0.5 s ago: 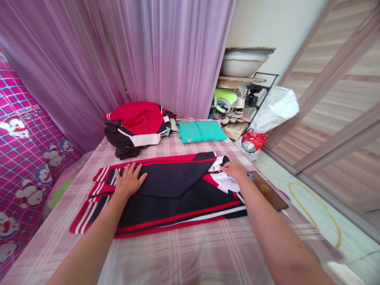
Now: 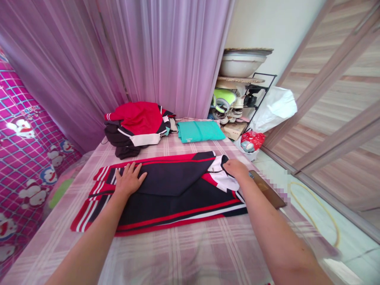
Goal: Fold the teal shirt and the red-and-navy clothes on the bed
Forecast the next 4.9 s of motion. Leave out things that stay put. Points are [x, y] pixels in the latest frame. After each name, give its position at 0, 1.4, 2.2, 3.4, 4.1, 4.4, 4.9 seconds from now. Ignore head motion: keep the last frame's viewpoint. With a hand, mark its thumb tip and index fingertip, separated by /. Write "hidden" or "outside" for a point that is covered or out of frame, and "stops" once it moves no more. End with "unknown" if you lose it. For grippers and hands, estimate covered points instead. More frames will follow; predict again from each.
left hand: [145, 172]/[141, 164] [147, 173]/[142, 165] [162, 175]/[159, 167] [95, 203]/[91, 205] [141, 186]/[139, 175] [141, 187]/[138, 178] [142, 188]/[137, 178]
right hand: [224, 163]/[224, 166] [189, 160]/[191, 154] [180, 169]/[181, 162] [180, 169]/[181, 162] [180, 169]/[181, 162] [180, 168]/[182, 162] [172, 184]/[172, 175]

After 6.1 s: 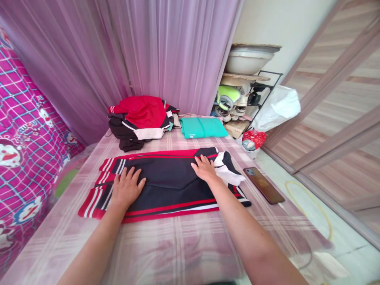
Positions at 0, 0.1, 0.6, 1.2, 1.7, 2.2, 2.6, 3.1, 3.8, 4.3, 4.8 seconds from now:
left hand: [144, 178]/[140, 169] [144, 178]/[139, 169] [144, 179]/[140, 169] [144, 178]/[140, 169] [144, 178]/[140, 169] [145, 178]/[141, 169] [143, 179]/[140, 170] [151, 191]/[151, 181] [152, 206]/[154, 199] [139, 213]/[142, 209] [130, 216]/[126, 218]

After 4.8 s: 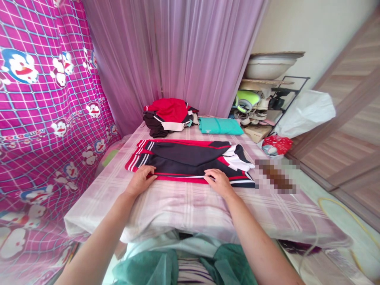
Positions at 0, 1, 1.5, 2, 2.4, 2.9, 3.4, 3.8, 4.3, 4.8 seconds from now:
left hand: [156, 175]/[153, 176] [155, 177]/[154, 178] [153, 177]/[154, 178] [151, 178]/[151, 181] [146, 169]/[147, 163] [146, 160]/[147, 154] stops
right hand: [205, 176]/[203, 178] [205, 180]/[202, 181] [205, 179]/[203, 181] [206, 181]/[205, 184] [205, 179]/[203, 181] [202, 164]/[199, 160] [190, 168]/[191, 161] [206, 165]/[209, 159] [229, 164]/[231, 163] [244, 161]/[246, 161]

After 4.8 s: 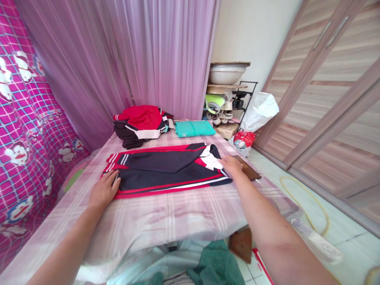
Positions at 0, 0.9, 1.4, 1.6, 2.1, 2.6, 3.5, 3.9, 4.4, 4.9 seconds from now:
left hand: [119, 178]/[119, 171] [119, 178]/[119, 171] [119, 179]/[118, 171] [118, 180]/[118, 171] [118, 182]/[118, 173] [119, 181]/[118, 174] [109, 179]/[109, 176] [102, 182]/[102, 182] [109, 187]/[99, 183] [103, 190]/[97, 194]
right hand: [219, 160]/[221, 159] [204, 164]/[206, 159] [197, 154]/[200, 148] [192, 153]/[195, 147] [201, 152]/[205, 149] [200, 151]/[203, 146] [170, 166]/[169, 162] [171, 166]/[169, 163] [166, 162]/[163, 161] [120, 154]/[119, 152]

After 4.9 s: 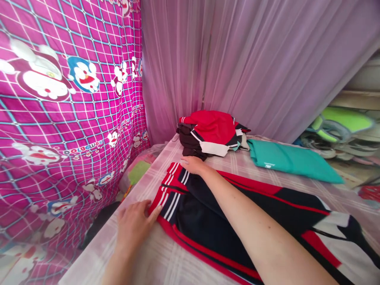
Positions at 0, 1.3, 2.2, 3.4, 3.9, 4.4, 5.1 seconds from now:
red-and-navy jacket with white collar: [237, 222] [256, 229] [270, 234] [259, 231] [241, 213] [235, 207] [232, 216]
left hand: [158, 206]/[151, 204] [192, 208]/[190, 188] [247, 259]/[252, 232] [223, 175]/[218, 177] [201, 185]/[193, 183] [194, 183]/[187, 185] [206, 196]/[194, 199]
right hand: [181, 164]/[179, 160] [210, 160]/[202, 153] [248, 184]/[246, 177] [320, 206]/[339, 211] [267, 153]/[269, 145] [294, 204]/[309, 201] [271, 185]/[271, 184]

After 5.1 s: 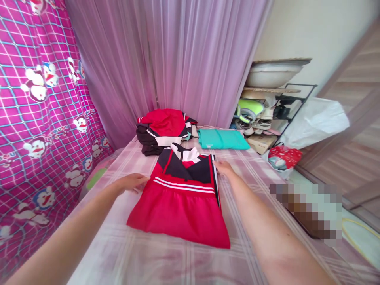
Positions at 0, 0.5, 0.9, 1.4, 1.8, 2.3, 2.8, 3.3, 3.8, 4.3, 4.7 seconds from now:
red-and-navy jacket with white collar: [184, 192] [187, 198] [185, 194] [184, 184] [185, 183] [186, 190] [186, 190] [184, 191] [184, 188] [184, 186] [184, 189]
left hand: [154, 180]/[149, 187] [166, 164]/[162, 169] [165, 146]/[163, 144] [158, 168]/[156, 168] [158, 195]/[154, 192] [155, 191]/[153, 197] [159, 194]/[149, 200] [164, 196]/[155, 199] [158, 189]/[149, 188] [157, 182]/[154, 183] [163, 187]/[160, 176]
right hand: [209, 161]/[211, 161] [211, 160]/[213, 163] [210, 147]/[211, 147] [211, 171]/[212, 167] [215, 198]/[214, 184] [219, 187]/[220, 197] [213, 190]/[222, 202] [207, 194]/[215, 204] [216, 186]/[218, 188] [217, 182]/[218, 185] [209, 185]/[208, 176]

